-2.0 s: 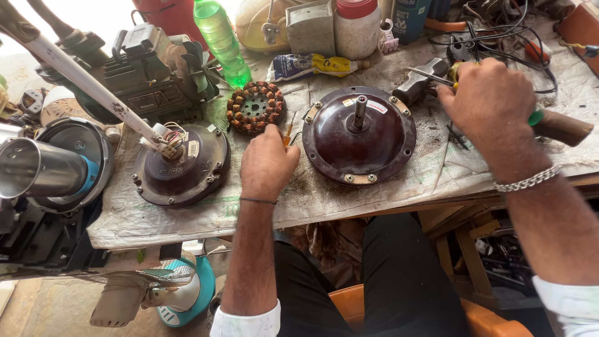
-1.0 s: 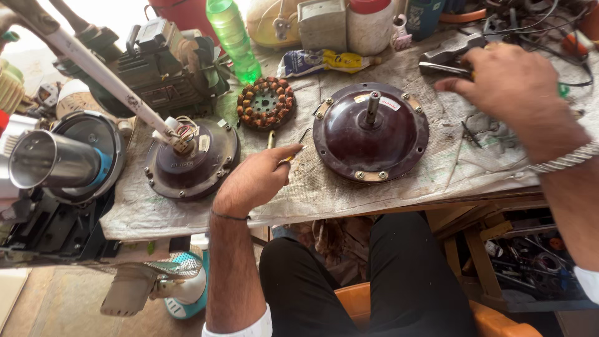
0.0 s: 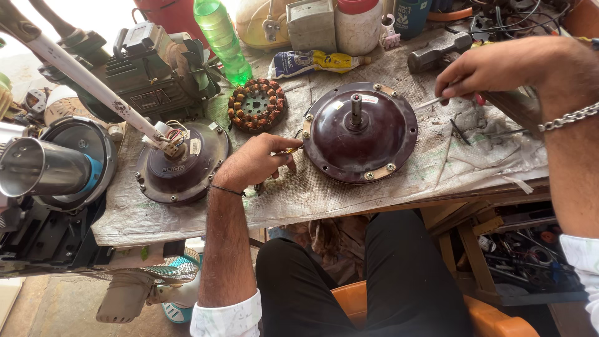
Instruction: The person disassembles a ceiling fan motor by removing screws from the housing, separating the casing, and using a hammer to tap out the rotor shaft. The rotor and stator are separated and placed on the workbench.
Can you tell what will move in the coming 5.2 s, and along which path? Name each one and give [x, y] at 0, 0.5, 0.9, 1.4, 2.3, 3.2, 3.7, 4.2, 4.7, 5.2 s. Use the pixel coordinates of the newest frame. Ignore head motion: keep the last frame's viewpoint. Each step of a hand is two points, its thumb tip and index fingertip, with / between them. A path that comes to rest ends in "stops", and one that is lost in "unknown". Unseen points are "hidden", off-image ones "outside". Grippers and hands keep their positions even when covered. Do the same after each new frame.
green-handled screwdriver: [442, 98] [528, 37] [499, 30] [441, 111] [424, 84] [441, 138] [427, 107] [417, 101] [425, 111] [418, 116]
small orange screwdriver: [289, 150] [294, 141] [299, 134] [304, 125] [314, 175] [298, 164] [299, 166] [302, 147] [295, 159] [287, 172]
maroon fan motor top cover: [359, 132] [360, 125] [363, 129] [371, 128] [368, 129] [368, 137] [371, 136] [369, 137] [364, 137] [361, 139]
left hand: [292, 160]/[303, 142] [290, 149]/[300, 149] [283, 142]/[286, 139] [303, 132]/[310, 125] [315, 179]/[323, 167] [301, 168]/[308, 159] [308, 168]/[315, 160] [297, 151]/[306, 142] [297, 153]/[304, 147] [295, 179]/[304, 165]
right hand: [445, 94]/[436, 93] [444, 94]/[449, 81] [425, 91]/[429, 87] [443, 111]/[443, 105] [430, 82]/[428, 78] [446, 140]/[445, 136] [429, 105]/[427, 102] [414, 101]/[412, 97] [429, 116]/[431, 114] [426, 117]/[426, 112]

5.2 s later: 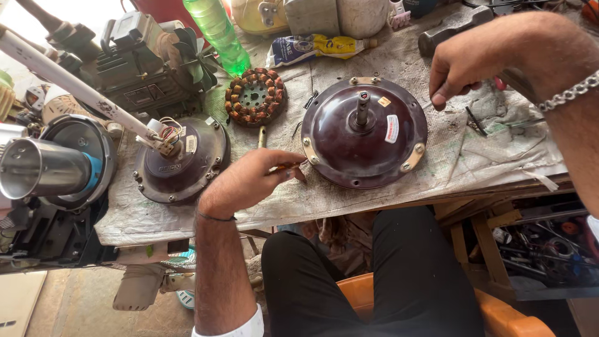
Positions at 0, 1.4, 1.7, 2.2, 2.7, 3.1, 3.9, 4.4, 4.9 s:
green-handled screwdriver: [431, 103] [511, 17] [421, 88] [520, 13] [432, 114] [413, 90] [411, 102] [412, 104] [512, 66]
small orange screwdriver: [285, 168] hidden [289, 131] [289, 153] [290, 174] [285, 160] [279, 141] [272, 150] [284, 162]
maroon fan motor top cover: [364, 133] [354, 126] [357, 122] [353, 124] [356, 125] [353, 127] [348, 131] stops
left hand: [295, 175]/[304, 159] [273, 144]/[276, 140] [283, 140]/[293, 128] [273, 145]/[286, 135] [294, 183]/[302, 169] [285, 166]/[293, 151] [272, 152]/[288, 137] [277, 158]/[292, 146] [273, 167]/[292, 153]
right hand: [439, 104]/[439, 98] [431, 89]/[430, 84] [426, 94]/[421, 88] [430, 91]/[433, 82] [438, 117]/[442, 117] [420, 92]/[414, 85] [415, 98]/[412, 98] [421, 104]/[415, 98] [422, 108]/[435, 98]

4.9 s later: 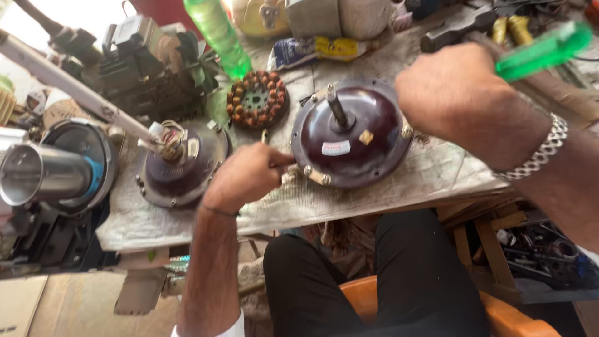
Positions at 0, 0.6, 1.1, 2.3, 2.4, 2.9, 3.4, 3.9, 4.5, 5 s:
green-handled screwdriver: [513, 66] [402, 91] [427, 157] [424, 125] [422, 125] [522, 54] [419, 119] [508, 31] [510, 32] [521, 30]
small orange screwdriver: [285, 165] [280, 148] [280, 169] [276, 158] [274, 161] [282, 179] [265, 152] hidden hidden hidden
maroon fan motor top cover: [351, 134] [354, 135] [355, 142] [353, 142] [351, 141] [351, 148] [341, 141] [346, 138] stops
left hand: [274, 169]/[294, 156] [274, 157]/[290, 143] [281, 178]/[294, 163] [277, 169]/[287, 154] [270, 174]/[280, 158] [287, 184]/[284, 181] [271, 155]/[268, 150] [272, 154]/[272, 152] [272, 156]/[271, 154] [275, 181]/[273, 181]
right hand: [423, 109]/[436, 99] [410, 91]/[410, 84] [438, 158]/[443, 157] [424, 131]/[427, 124] [424, 130]/[429, 126] [421, 122]/[420, 115] [420, 127]/[421, 125] [411, 116]/[414, 107] [410, 110]/[408, 103] [407, 108]/[404, 99]

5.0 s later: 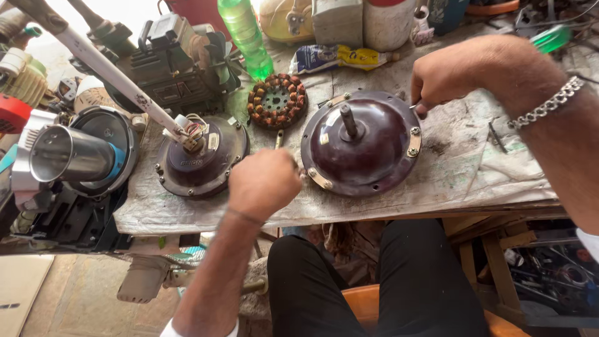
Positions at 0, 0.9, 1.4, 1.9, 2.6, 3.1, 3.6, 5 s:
wooden-handled hammer: [499, 50] [499, 50] [499, 50] [499, 50] [499, 50] [499, 50] [536, 89] outside
green-handled screwdriver: [538, 43] [527, 57] [441, 117] [427, 86] [470, 123] stops
maroon fan motor top cover: [361, 142] [365, 144] [366, 145] [376, 147] [354, 135] [369, 134] [374, 137] [344, 106]
left hand: [289, 176]/[286, 177] [288, 178]/[286, 178] [288, 161]/[288, 157] [382, 154]/[326, 101] [352, 95]/[347, 109] [387, 116]/[330, 98] [388, 113]/[324, 104] [389, 98]/[325, 69]
right hand: [421, 114]/[418, 105] [428, 118]/[435, 115] [447, 121]/[448, 121] [436, 93]/[427, 75] [407, 151]/[418, 99] [474, 108]/[519, 62] [526, 92]/[564, 93] [541, 231]/[504, 215]

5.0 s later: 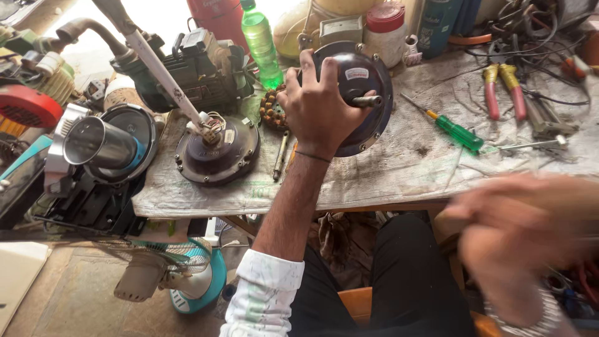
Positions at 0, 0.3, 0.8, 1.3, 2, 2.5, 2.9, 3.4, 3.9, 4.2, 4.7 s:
wooden-handled hammer: [571, 208] [577, 177] [574, 216] [464, 134] [574, 210] [562, 181] [557, 163] [511, 81] [497, 116] stops
maroon fan motor top cover: [344, 98] [341, 104] [348, 100] [357, 90] [359, 96] [367, 97] [366, 110] [366, 135] [363, 136] [361, 132] [359, 113]
left hand: [380, 93]/[331, 67] [372, 98]/[326, 72] [382, 88]/[331, 74] [382, 82]/[337, 69] [385, 86]/[339, 70] [393, 88]/[350, 80] [388, 102]/[348, 93] [375, 113]/[339, 108] [375, 118]/[332, 102] [357, 107]/[321, 102] [330, 81]/[308, 88]
right hand: [496, 192]/[469, 185] [441, 187]/[443, 175] [489, 196]/[479, 186] [438, 176]/[449, 162] [449, 188]/[449, 186] [479, 179]/[481, 165] [485, 174]/[476, 175] [499, 115]/[523, 106] [421, 143]/[443, 95] [376, 188]/[391, 102] [380, 157]/[393, 82]

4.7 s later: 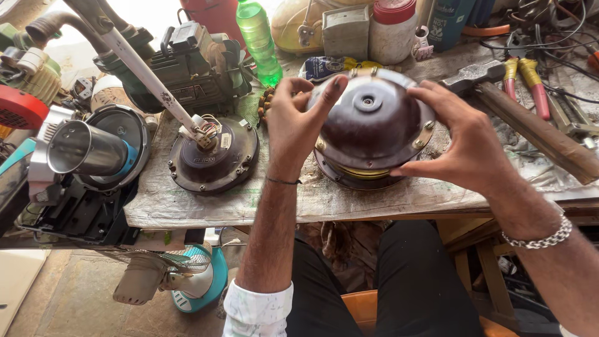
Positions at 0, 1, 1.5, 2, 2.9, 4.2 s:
maroon fan motor top cover: [371, 120] [256, 57] [247, 79] [251, 87] [283, 99] [281, 96]
fan motor base with copper stator and shaft: [363, 175] [363, 175] [355, 139] stops
left hand: [339, 85]/[312, 90] [252, 96]/[251, 102] [251, 118]/[247, 117] [251, 120]/[248, 119] [266, 118]/[271, 121] [336, 144]/[318, 150]
right hand: [395, 169]/[411, 85] [366, 127]/[368, 84] [357, 185]/[369, 99] [356, 183]/[376, 110] [357, 183]/[376, 110] [394, 121]/[403, 117]

